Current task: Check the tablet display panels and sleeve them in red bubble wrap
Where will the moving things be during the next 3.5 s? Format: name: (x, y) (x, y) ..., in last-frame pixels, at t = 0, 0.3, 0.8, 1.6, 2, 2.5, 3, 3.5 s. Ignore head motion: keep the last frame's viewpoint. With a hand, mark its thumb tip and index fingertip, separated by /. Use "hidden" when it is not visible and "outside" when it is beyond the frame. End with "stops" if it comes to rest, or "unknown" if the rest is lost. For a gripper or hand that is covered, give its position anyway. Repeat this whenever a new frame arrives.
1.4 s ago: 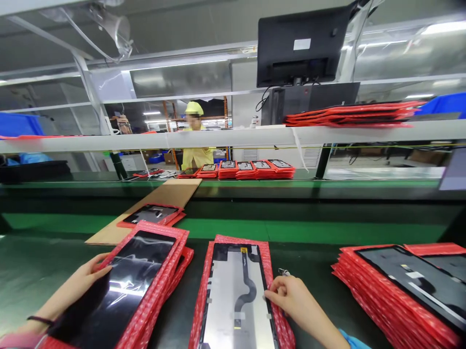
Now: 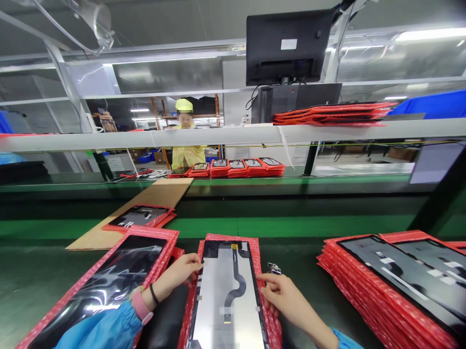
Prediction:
tablet display panel: (228, 296) (229, 292) (226, 285) (202, 270) (223, 249) (242, 236) (247, 235) (220, 233)
clear protective film: hidden hidden hidden (202, 271) (224, 249) (243, 232) (233, 214) hidden
left hand: (206, 259)/(204, 267) (208, 244)/(207, 257) (213, 257)/(212, 247) (178, 239)/(184, 248) unknown
right hand: (261, 292)/(252, 280) (265, 295)/(253, 280) (267, 282)/(261, 273) (274, 246)/(243, 254) (283, 243)/(258, 245) (281, 262)/(259, 241) (277, 282)/(261, 241) (266, 249)/(252, 236)

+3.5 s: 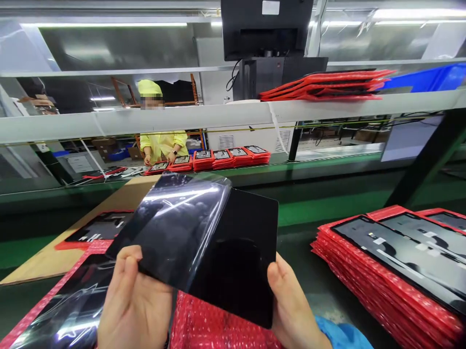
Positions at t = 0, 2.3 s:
tablet display panel: (204, 247) (190, 239)
right hand: (269, 268)/(247, 246) (263, 303)/(269, 239)

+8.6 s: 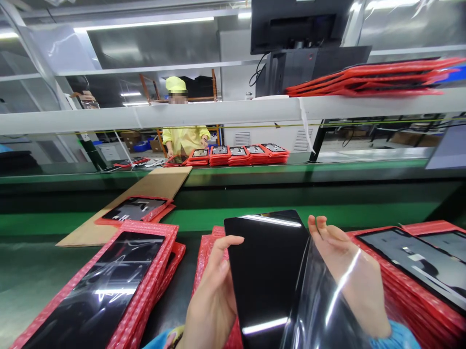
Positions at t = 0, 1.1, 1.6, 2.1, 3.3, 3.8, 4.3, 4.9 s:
tablet display panel: (271, 286) hidden hidden (248, 313) outside (58, 330) (50, 334) (64, 323)
red bubble wrap sleeve: (218, 296) (218, 296) (218, 296) (243, 298) (219, 324) (76, 325) (66, 330) (72, 325)
clear protective film: (328, 301) (285, 289) hidden (248, 313) outside (58, 330) (50, 334) (64, 323)
left hand: (231, 255)/(240, 239) (211, 277)/(227, 238) (234, 276)/(225, 243) (223, 247)/(224, 239) (205, 281)/(209, 256) (77, 274)/(95, 259) (147, 264)/(148, 254) (218, 293)/(217, 281)
right hand: (330, 236)/(330, 231) (319, 245)/(331, 255) (336, 245)/(348, 215) (282, 254)/(280, 255) unknown

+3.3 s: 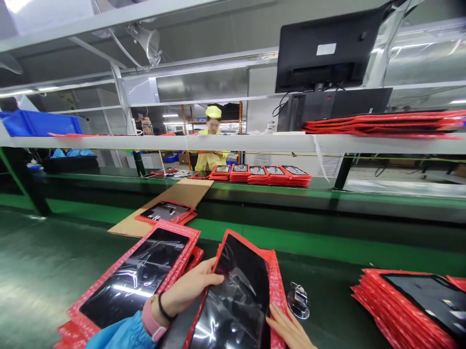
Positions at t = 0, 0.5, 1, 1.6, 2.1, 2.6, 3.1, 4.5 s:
tablet display panel: (234, 299) (129, 281) (139, 273) (153, 264) stops
red bubble wrap sleeve: (236, 301) (134, 285) (141, 277) (155, 268) stops
tablet display panel: hidden (247, 307) (247, 307) (247, 307) (227, 327) (246, 269) (256, 243) (259, 263)
clear protective film: (234, 299) (129, 281) (139, 273) (153, 264) stops
left hand: (222, 278)/(226, 260) (133, 251)/(140, 244) (177, 256)/(177, 249) (232, 292)/(231, 283) (216, 296)/(239, 289) (224, 226)/(238, 238) (237, 247)/(230, 221) (244, 246)/(240, 235)

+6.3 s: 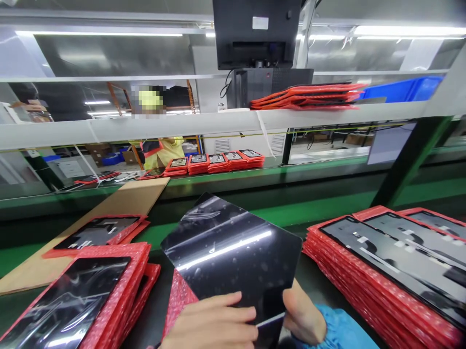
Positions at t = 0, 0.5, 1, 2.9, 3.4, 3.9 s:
tablet display panel: (233, 267) (248, 264) (199, 248) (193, 288) (196, 283) (215, 287)
clear protective film: (232, 262) (214, 230) (177, 231) (179, 242) (190, 270) (215, 285)
right hand: (282, 291)/(240, 279) (314, 306)/(269, 269) (251, 303)/(248, 240) outside outside outside/(228, 328)

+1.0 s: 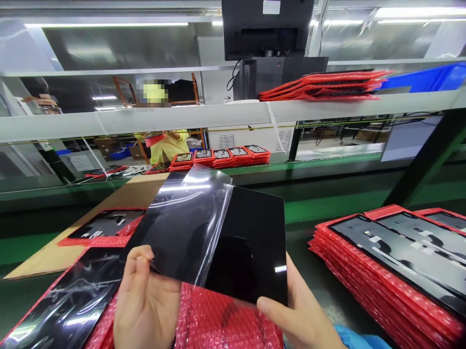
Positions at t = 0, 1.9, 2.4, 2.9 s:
tablet display panel: (208, 242) (202, 282) (205, 277) (223, 281)
clear protective film: (186, 225) (186, 236) (198, 263) (223, 280)
left hand: (144, 250)/(151, 246) (169, 233)/(159, 235) (170, 237)/(168, 245) (172, 246)/(179, 264)
right hand: (263, 300)/(257, 236) outside outside (251, 346)/(237, 323)

